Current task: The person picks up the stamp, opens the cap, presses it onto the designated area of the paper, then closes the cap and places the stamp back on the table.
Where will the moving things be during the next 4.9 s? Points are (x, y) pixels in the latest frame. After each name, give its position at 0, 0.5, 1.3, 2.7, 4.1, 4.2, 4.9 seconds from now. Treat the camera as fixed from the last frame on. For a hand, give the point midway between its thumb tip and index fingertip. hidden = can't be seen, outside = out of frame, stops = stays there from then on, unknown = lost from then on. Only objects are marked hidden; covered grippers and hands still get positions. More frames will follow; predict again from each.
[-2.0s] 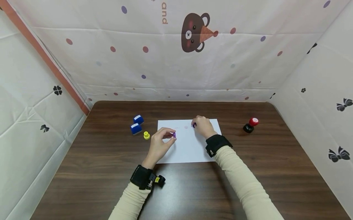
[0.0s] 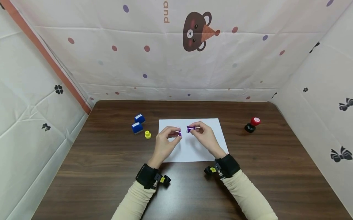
small purple stamp: (190, 129) (187, 132) (186, 135) (167, 133) (132, 138) stops
small purple stamp cap: (180, 133) (182, 133) (181, 135) (164, 136) hidden hidden hidden
left hand: (182, 134) (183, 134) (183, 135) (167, 135) (133, 138) (133, 139) (133, 135)
right hand: (192, 129) (187, 133) (186, 135) (198, 131) (253, 117) (254, 118) (255, 121)

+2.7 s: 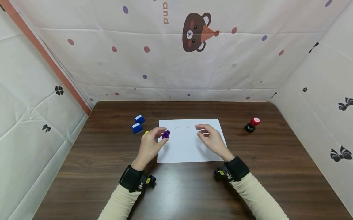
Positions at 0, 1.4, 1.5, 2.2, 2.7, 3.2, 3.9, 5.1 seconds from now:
small purple stamp: (167, 134) (132, 138) stops
small purple stamp cap: (164, 136) hidden hidden hidden hidden (133, 142) stops
red and black stamp: (253, 124) (251, 123) (251, 123) (251, 124) (235, 120) (210, 124) (193, 132) (192, 134)
black round stamp cap: (249, 130) (249, 130) (249, 130) (248, 130) (227, 124) (199, 125) (183, 133) (182, 135)
left hand: (167, 135) (133, 139) (133, 139) (133, 135) (148, 131) (172, 131) (186, 133) (185, 137)
right hand: (198, 131) (253, 117) (253, 118) (255, 121) (238, 119) (214, 124) (197, 131) (196, 134)

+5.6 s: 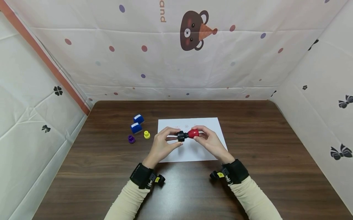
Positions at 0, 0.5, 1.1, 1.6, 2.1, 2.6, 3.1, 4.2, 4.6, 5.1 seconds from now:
red and black stamp: (189, 134) (198, 128) (211, 122) (213, 119) (211, 118) (209, 119) stops
black round stamp cap: (179, 136) (167, 133) (155, 131) (159, 134) (160, 136) (161, 137) (162, 137) stops
left hand: (182, 137) (166, 134) (157, 131) (161, 135) (162, 137) (164, 138) (165, 138) (167, 138) stops
right hand: (193, 134) (206, 128) (216, 121) (217, 118) (213, 117) (210, 117) (209, 118) stops

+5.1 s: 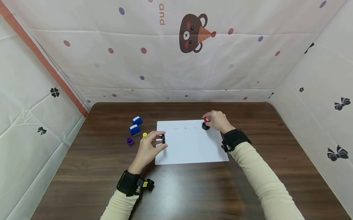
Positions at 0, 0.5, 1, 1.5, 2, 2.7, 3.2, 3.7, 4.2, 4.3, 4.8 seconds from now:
red and black stamp: (207, 122) (206, 122) (206, 123) (207, 122) (212, 115) (207, 124) (194, 132) (189, 135) (189, 136) stops
black round stamp cap: (163, 139) (163, 139) (162, 140) (162, 139) (163, 137) (172, 136) (177, 136) stops
left hand: (167, 141) (166, 141) (165, 141) (166, 140) (167, 139) (175, 137) (180, 137) stops
right hand: (207, 121) (207, 121) (207, 120) (207, 120) (214, 113) (212, 122) (200, 131) (195, 134) (194, 135) stops

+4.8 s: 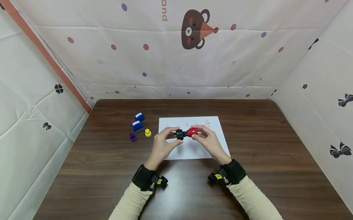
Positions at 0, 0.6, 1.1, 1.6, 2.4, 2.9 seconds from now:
red and black stamp: (188, 133) (182, 133) (177, 136) (166, 135) (140, 136) hidden
black round stamp cap: (178, 134) (173, 137) (175, 145) (167, 144) (143, 144) hidden
left hand: (182, 135) (179, 135) (179, 136) (167, 135) (140, 135) unknown
right hand: (193, 132) (184, 132) (177, 135) (179, 133) (192, 133) unknown

